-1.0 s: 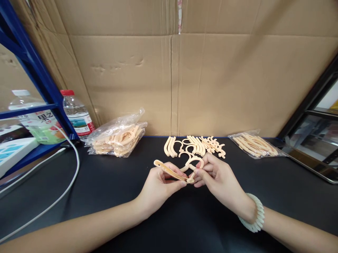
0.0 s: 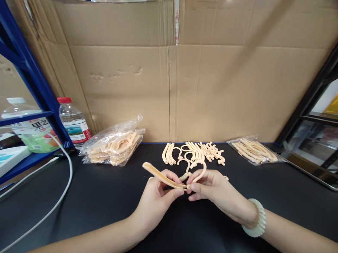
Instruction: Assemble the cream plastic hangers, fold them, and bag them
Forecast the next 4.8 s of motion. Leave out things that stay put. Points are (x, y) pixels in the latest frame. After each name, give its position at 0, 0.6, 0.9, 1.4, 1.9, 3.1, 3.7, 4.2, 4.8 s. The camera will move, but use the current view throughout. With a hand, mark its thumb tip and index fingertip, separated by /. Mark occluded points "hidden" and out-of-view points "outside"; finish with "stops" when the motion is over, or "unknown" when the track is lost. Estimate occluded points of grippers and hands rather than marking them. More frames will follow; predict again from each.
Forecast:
cream plastic hanger arm: (163, 178) (167, 184) (163, 184) (164, 188) (167, 189) (162, 192) (168, 194) (164, 179) (163, 177)
cream plastic hanger hook: (201, 169) (197, 171) (196, 169) (198, 170) (199, 169) (201, 168) (198, 175) (195, 173) (188, 167)
left hand: (186, 188)/(180, 186) (190, 195)/(182, 194) (189, 193)/(180, 193) (186, 194)/(181, 195) (189, 199)/(184, 199) (185, 193)/(182, 197) (190, 198)/(188, 200) (189, 192)/(180, 191) (191, 192)/(189, 188)
right hand: (188, 185)/(188, 187) (185, 191)/(189, 192) (186, 190)/(188, 187) (187, 188)/(187, 188) (188, 191)/(191, 192) (191, 188)/(189, 187) (186, 195)/(192, 194) (188, 183)/(186, 193) (206, 160)/(202, 158)

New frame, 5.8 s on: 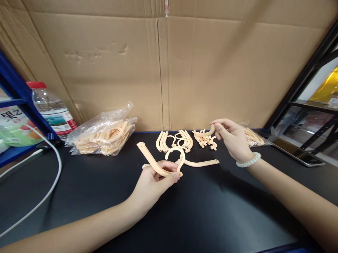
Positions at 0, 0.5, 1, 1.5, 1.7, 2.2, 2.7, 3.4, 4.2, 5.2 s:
cream plastic hanger hook: (180, 152) (178, 151) (177, 152) (176, 158) (177, 159) (177, 165) (176, 162) (176, 160) (176, 160) (175, 156)
cream plastic hanger arm: (210, 131) (179, 139) (191, 139) (190, 148) (193, 148) (195, 153) (196, 153) (199, 153) (198, 154) (192, 152)
right hand: (214, 122)/(211, 125) (196, 143)/(191, 147) (188, 156)/(185, 157) (183, 171)/(179, 166) (183, 171)/(180, 166) (180, 177)/(178, 172) (180, 174)/(177, 169) (181, 176)/(179, 171) (181, 177)/(179, 173) (176, 178)/(180, 175)

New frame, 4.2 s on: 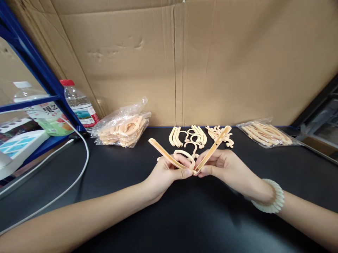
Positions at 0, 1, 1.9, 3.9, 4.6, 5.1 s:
cream plastic hanger arm: (168, 157) (167, 158) (183, 168) (179, 161) stops
cream plastic hanger hook: (187, 155) (186, 151) (205, 147) (195, 143) stops
cream plastic hanger arm: (213, 150) (205, 147) (220, 167) (222, 160) stops
left hand: (196, 173)/(192, 170) (198, 169)/(192, 168) (172, 167)/(170, 169) unknown
right hand: (197, 171)/(195, 166) (193, 171)/(196, 169) (222, 168)/(227, 167) unknown

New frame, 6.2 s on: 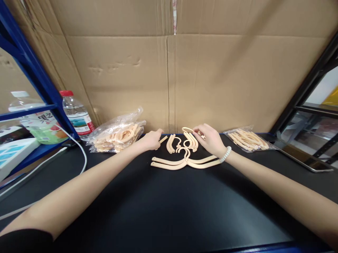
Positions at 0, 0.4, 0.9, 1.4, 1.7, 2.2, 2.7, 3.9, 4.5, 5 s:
cream plastic hanger arm: (161, 141) (172, 160) (177, 169) (167, 164) (172, 168) (175, 168) (175, 172) (174, 169) (172, 168) (177, 174)
cream plastic hanger hook: (189, 130) (206, 153) (210, 157) (209, 153) (204, 153) (203, 154) (202, 155) (201, 155) (208, 153) (204, 157)
left hand: (164, 143)/(164, 136) (170, 155)/(174, 139) (182, 163)/(184, 159) (176, 161)/(174, 160) (179, 166)/(179, 165) (179, 166)/(180, 164) (181, 170)/(185, 170) (179, 168)/(182, 168) (178, 167)/(182, 168) (181, 170)/(185, 172)
right hand: (194, 132)/(193, 135) (194, 160)/(198, 161) (194, 169)/(195, 167) (196, 164)/(195, 167) (195, 164)/(191, 167) (195, 166)/(193, 169) (195, 167)/(192, 169) (194, 166)/(192, 168) (195, 166)/(194, 169) (192, 169)/(194, 173)

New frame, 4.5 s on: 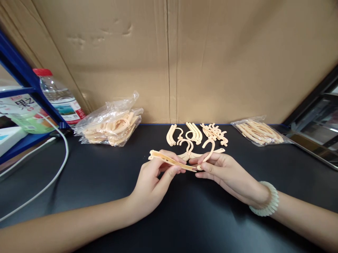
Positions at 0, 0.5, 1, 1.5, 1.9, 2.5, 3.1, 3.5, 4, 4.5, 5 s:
cream plastic hanger arm: (172, 161) (177, 167) (174, 162) (174, 161) (163, 161) (159, 159) (160, 160) (161, 163) (163, 166) stops
cream plastic hanger hook: (212, 146) (207, 150) (208, 152) (202, 154) (192, 148) (187, 146) (188, 147) (191, 158) (191, 169) stops
cream plastic hanger arm: (199, 132) (199, 132) (199, 132) (199, 132) (199, 132) (197, 132) (199, 137) (216, 136) (221, 154) (218, 155) (217, 155)
left hand: (178, 166)/(184, 167) (182, 170)/(188, 171) (184, 166)/(181, 166) (197, 182)/(188, 175) (193, 174)/(187, 173) (189, 171)/(184, 168) (191, 173)/(184, 170) (195, 178)/(190, 175) (196, 184)/(194, 182) (196, 186)/(195, 184) (197, 188)/(194, 185)
right hand: (200, 165)/(198, 167) (196, 168)/(198, 171) (195, 169)/(198, 172) (197, 168)/(193, 171) (203, 140)/(199, 140) (202, 139)/(200, 140) (218, 144)/(210, 140) (211, 155)/(208, 149) (199, 176)/(197, 171) stops

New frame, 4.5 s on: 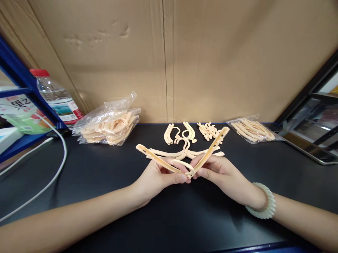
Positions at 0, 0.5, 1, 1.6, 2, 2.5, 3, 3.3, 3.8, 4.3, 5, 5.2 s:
cream plastic hanger arm: (198, 157) (198, 157) (198, 157) (198, 157) (198, 157) (198, 157) (198, 157) (201, 155) (202, 153) stops
cream plastic hanger arm: (161, 162) (162, 162) (162, 162) (159, 163) (160, 161) (159, 159) (167, 165) (167, 162) stops
cream plastic hanger hook: (186, 165) (186, 167) (185, 166) (186, 161) (187, 152) (185, 139) stops
cream plastic hanger arm: (211, 150) (210, 151) (211, 152) (210, 157) (208, 153) (206, 157) (204, 162) (204, 161) (204, 158) stops
left hand: (192, 180)/(190, 178) (192, 181)/(189, 179) (191, 182)/(189, 180) (191, 178)/(188, 175) (192, 172)/(188, 170) (162, 159)/(159, 155) (157, 164)/(162, 165) (157, 162)/(164, 161) (157, 159)/(165, 157) (157, 160)/(165, 157) (156, 159)/(163, 156) (155, 159)/(162, 156)
right hand: (195, 170)/(191, 169) (195, 170)/(192, 167) (195, 172)/(193, 172) (192, 175)/(191, 172) (191, 173)/(189, 169) (211, 156)/(214, 154) (212, 161)/(215, 160) (212, 158)/(215, 160) (211, 155)/(211, 155) (212, 154)/(213, 156) (218, 139)/(215, 141) (217, 138)/(216, 140)

